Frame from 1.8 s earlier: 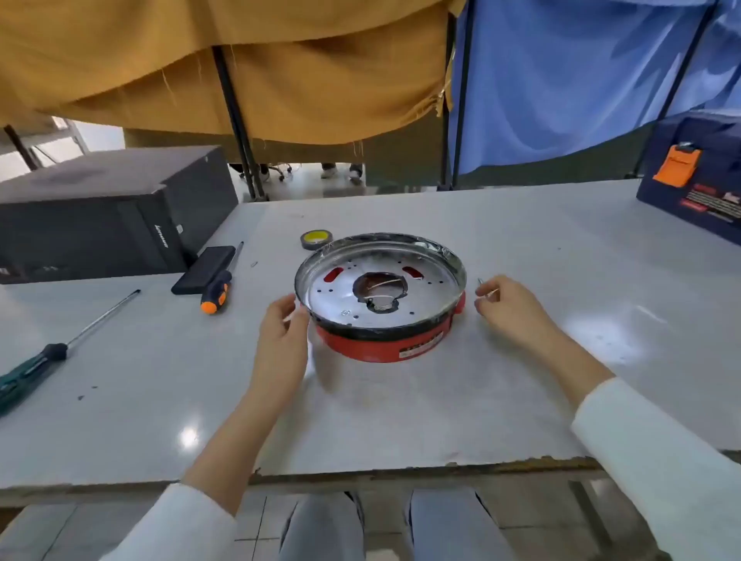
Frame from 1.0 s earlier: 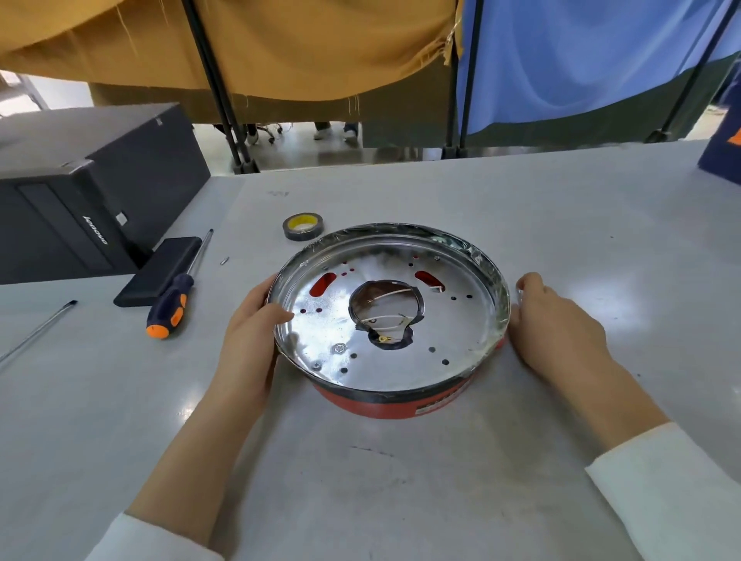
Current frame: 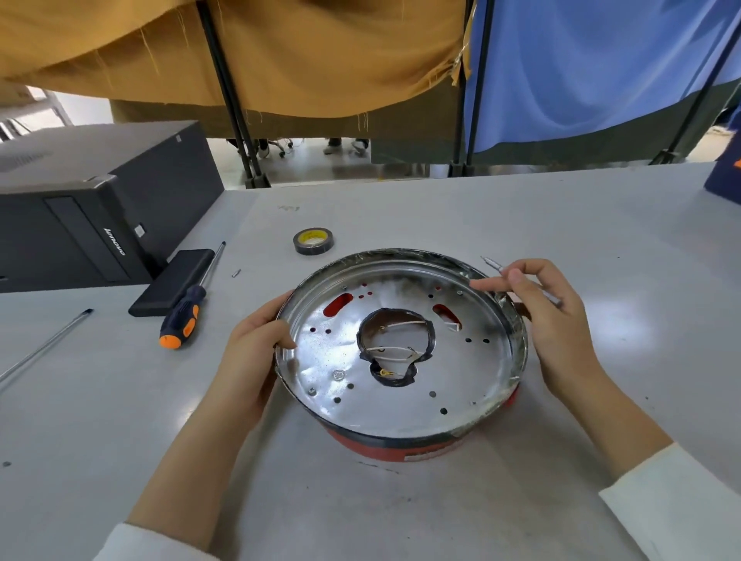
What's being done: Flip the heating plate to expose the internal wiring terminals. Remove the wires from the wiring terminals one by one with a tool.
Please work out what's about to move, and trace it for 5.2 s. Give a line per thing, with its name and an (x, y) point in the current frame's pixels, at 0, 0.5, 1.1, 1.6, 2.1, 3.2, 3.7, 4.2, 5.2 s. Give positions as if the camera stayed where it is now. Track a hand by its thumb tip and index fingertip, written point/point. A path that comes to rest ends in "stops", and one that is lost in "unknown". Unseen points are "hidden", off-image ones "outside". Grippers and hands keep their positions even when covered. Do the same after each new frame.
round red and steel heating plate: (401, 350) (398, 365) (392, 382) (385, 338) (376, 303) (386, 376) (388, 376) (380, 380) (403, 431)
slim silver precision screwdriver: (522, 282) (523, 291) (506, 314) hidden hidden (525, 365) (536, 300) (469, 276) (453, 288)
left hand: (290, 351)/(320, 296) (314, 321)/(334, 296) (284, 346)/(303, 315) (280, 291)/(288, 259) (217, 228)/(288, 250) (283, 355)/(301, 314) (291, 334)/(295, 304) (318, 310)/(309, 273) (380, 308)/(387, 296)
right hand: (510, 270)/(503, 280) (503, 284)/(490, 279) (488, 307)/(479, 296) (501, 266)/(477, 300) (504, 254)/(487, 261) (509, 390)/(508, 395) (500, 307)/(498, 322) (452, 303)/(442, 289) (431, 319)/(423, 294)

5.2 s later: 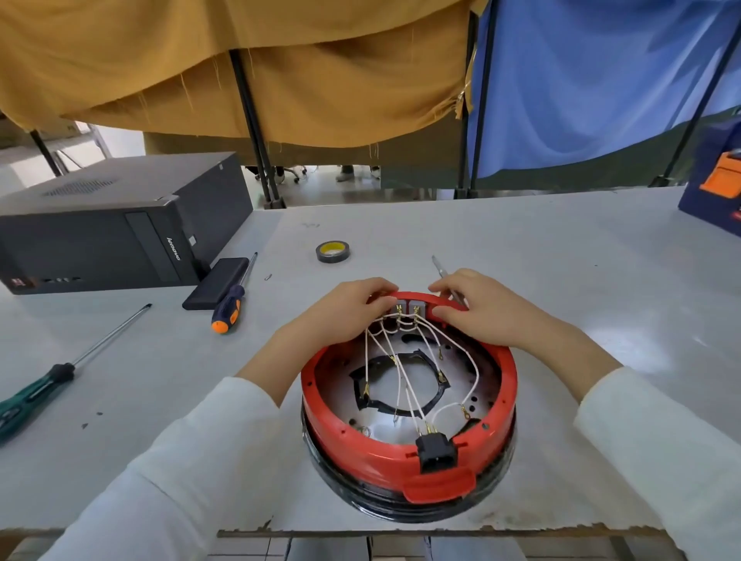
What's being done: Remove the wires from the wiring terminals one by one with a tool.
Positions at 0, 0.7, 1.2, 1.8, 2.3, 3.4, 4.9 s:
slim silver precision screwdriver: (448, 281) (433, 285) (439, 297) stops
right hand: (431, 305)/(425, 287) (418, 283)/(419, 283) (426, 297)/(431, 299) (429, 297)/(431, 302) (419, 299)/(436, 303) (417, 299)/(435, 303) (412, 303)/(429, 308)

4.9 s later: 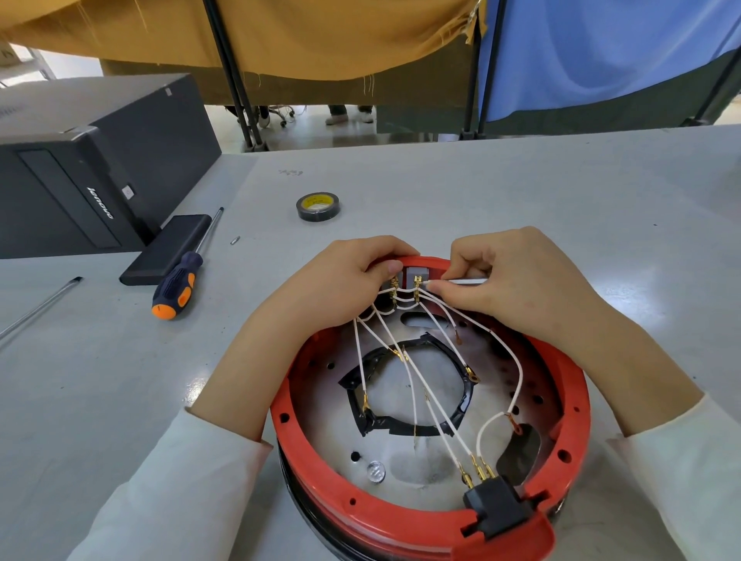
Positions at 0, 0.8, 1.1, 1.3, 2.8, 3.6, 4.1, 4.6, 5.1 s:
slim silver precision screwdriver: (464, 281) (466, 277) (467, 277) (468, 277) (456, 226) (444, 222) (449, 219) (442, 222) (450, 217)
right hand: (427, 285)/(452, 292) (431, 280)/(458, 289) (432, 280)/(457, 289) (432, 281)/(460, 288) (437, 201)/(436, 229) (433, 189)/(430, 223) (434, 187)/(427, 221) (430, 189)/(427, 222) (437, 185)/(429, 220)

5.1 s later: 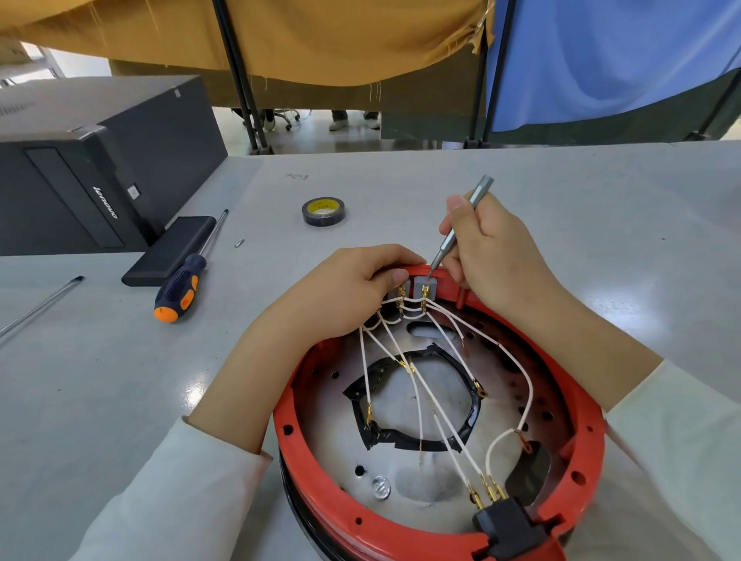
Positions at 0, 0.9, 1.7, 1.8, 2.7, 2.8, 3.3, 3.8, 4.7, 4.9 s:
slim silver precision screwdriver: (460, 227) (447, 231) (440, 234) (437, 235) (470, 235) (472, 236) (468, 240) (452, 233) (466, 222) (471, 233)
right hand: (447, 194)/(439, 229) (432, 199)/(430, 235) (429, 208)/(424, 240) (426, 215)/(424, 242) (436, 224)/(462, 244) (437, 231)/(466, 248) (445, 242)/(464, 252) (433, 231)/(452, 240) (436, 216)/(460, 234) (439, 229)/(463, 245)

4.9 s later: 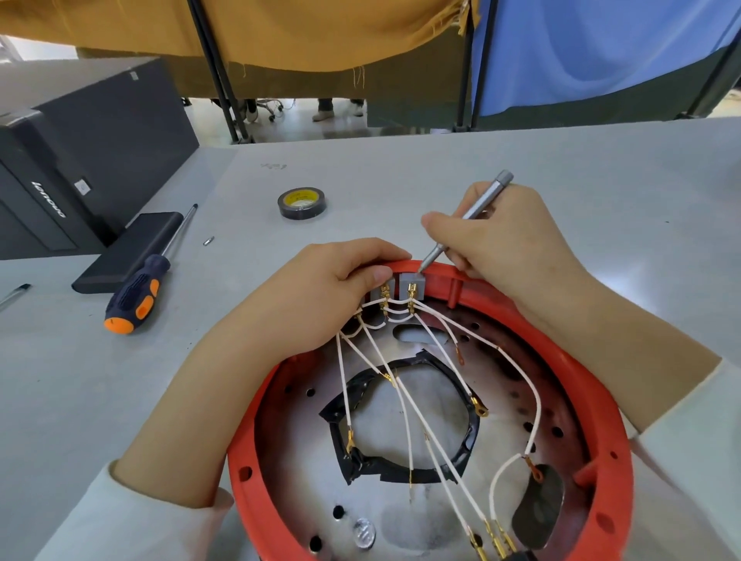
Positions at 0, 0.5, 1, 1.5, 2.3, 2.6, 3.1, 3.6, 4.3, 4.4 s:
slim silver precision screwdriver: (463, 222) (464, 229) (463, 228) (451, 231) (452, 232) (448, 233) (465, 232) (465, 276) (466, 283) (466, 283)
right hand: (426, 218)/(454, 236) (438, 232)/(462, 242) (434, 232)/(447, 245) (424, 236)/(459, 240) (429, 237)/(459, 239) (428, 236)/(454, 243) (412, 226)/(439, 239) (439, 279)/(439, 274) (447, 284)/(457, 287) (447, 284)/(460, 288)

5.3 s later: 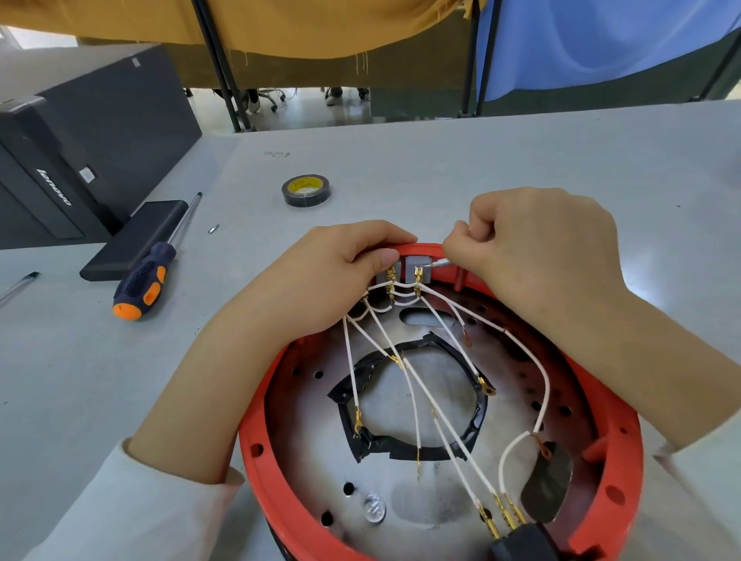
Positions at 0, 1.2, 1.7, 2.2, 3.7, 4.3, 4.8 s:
round red and steel heating plate: (439, 414) (440, 413) (440, 416) (442, 415) (445, 428) stops
slim silver precision screwdriver: (446, 261) (452, 258) (437, 201) (444, 207) (436, 208) (437, 210) (431, 209)
left hand: (395, 247)/(422, 238) (395, 247)/(423, 235) (395, 250)/(405, 232) (375, 243)/(397, 250) (384, 246)/(413, 251) stops
right hand: (462, 224)/(500, 252) (475, 221)/(510, 249) (440, 209)/(438, 203) (414, 190)/(413, 219) (397, 216)/(424, 228) (403, 214)/(435, 224) (398, 203)/(435, 221)

